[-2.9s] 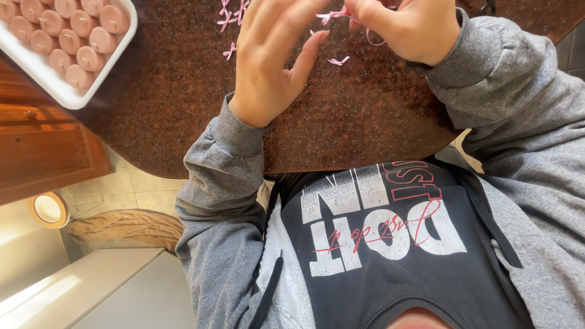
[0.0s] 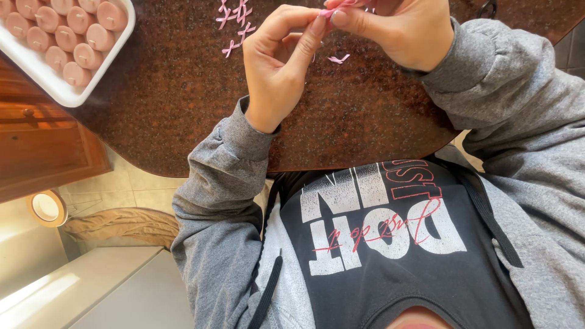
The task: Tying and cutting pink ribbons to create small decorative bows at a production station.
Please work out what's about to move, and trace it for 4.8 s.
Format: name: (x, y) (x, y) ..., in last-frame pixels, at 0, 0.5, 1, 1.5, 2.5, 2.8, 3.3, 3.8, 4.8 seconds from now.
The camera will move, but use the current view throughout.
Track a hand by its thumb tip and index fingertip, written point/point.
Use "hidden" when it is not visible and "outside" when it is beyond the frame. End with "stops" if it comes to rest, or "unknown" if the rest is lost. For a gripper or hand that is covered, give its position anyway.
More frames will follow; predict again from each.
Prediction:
pink ribbon tied into a bow: (329, 13) (332, 11) (337, 12) (336, 10) (334, 11) (333, 14) (332, 13) (338, 103) (329, 6)
left hand: (323, 24)/(329, 18) (326, 24)/(331, 24) (328, 25)/(327, 6) (322, 22)/(325, 7) (328, 30)/(331, 17) (328, 29)/(332, 25) (318, 23)/(324, 16) outside (319, 11)/(324, 6)

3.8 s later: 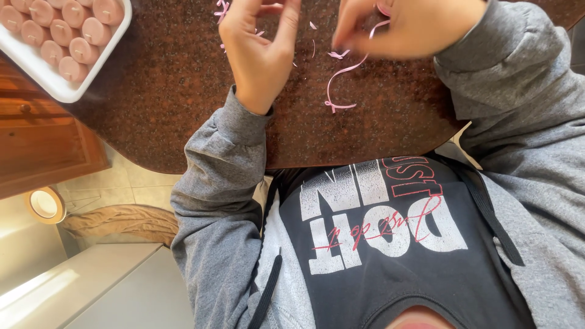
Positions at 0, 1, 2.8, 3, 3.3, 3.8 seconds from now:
pink ribbon tied into a bow: (336, 102) (327, 5) (316, 6) (319, 6) (328, 7) (333, 4)
left hand: outside (317, 11)/(322, 6) (319, 16)/(320, 14) (326, 21)/(320, 17) (332, 23)/(314, 6) (328, 21)/(327, 21)

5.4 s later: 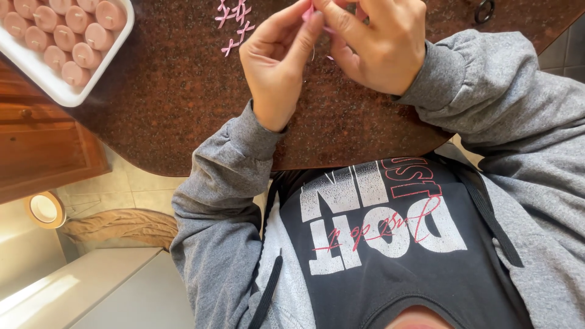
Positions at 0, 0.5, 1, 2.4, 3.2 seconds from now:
pink ribbon tied into a bow: (311, 13) (325, 8) (330, 12) (331, 6) (318, 7)
left hand: (321, 26)/outside (320, 20)/(328, 11) (332, 25)/(338, 24) (330, 18)/(334, 26) (322, 20)/(320, 6)

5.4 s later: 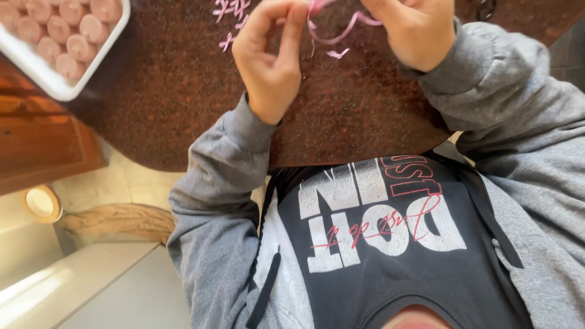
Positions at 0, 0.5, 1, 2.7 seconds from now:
left hand: (301, 10)/(310, 9) (293, 15)/outside (320, 19)/(320, 23) (314, 16)/(312, 7)

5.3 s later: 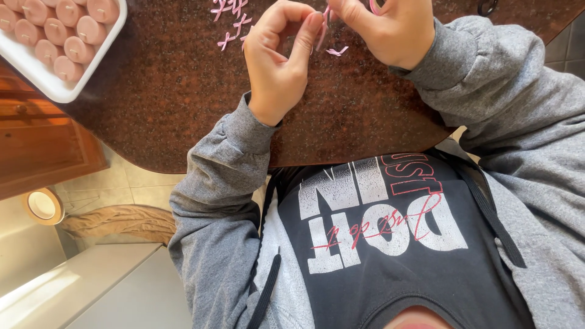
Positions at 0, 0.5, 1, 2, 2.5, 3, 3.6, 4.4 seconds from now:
pink ribbon tied into a bow: (326, 16) (329, 39) (321, 21) (323, 25) (318, 98) (315, 101) (319, 109) (318, 109)
black wick trimmer scissors: (486, 6) (486, 6) hidden hidden hidden (493, 44) (389, 112) (385, 118)
left hand: (318, 16)/(319, 29) (336, 42)/(333, 40) (325, 27)/(324, 20) (322, 27)/(323, 25) (315, 95)/(319, 94) (310, 102)/(317, 96) (314, 109)/(321, 105) (314, 109)/(314, 108)

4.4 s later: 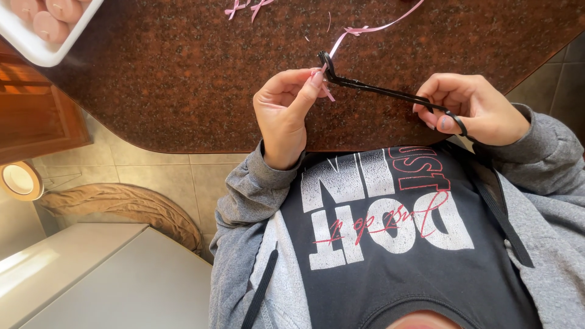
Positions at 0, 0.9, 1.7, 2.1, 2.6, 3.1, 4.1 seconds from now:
pink ribbon tied into a bow: (323, 79) (297, 59) (308, 64) (308, 67) (309, 68) (311, 67) (234, 18)
black wick trimmer scissors: (391, 93) (391, 113) (389, 102) (391, 101) (390, 101) (386, 101) (458, 12)
left hand: (319, 78)/(319, 76) (293, 63)/(290, 55) (304, 69)/(306, 69) (304, 69)/(306, 65) (304, 71)/(305, 66) (305, 71)/(307, 66) outside/(198, 20)
right hand: (439, 125)/(418, 110) (441, 146)/(421, 117) (436, 138)/(419, 110) (438, 136)/(421, 112) (437, 135)/(423, 116) (428, 130)/(425, 118) (468, 59)/(465, 42)

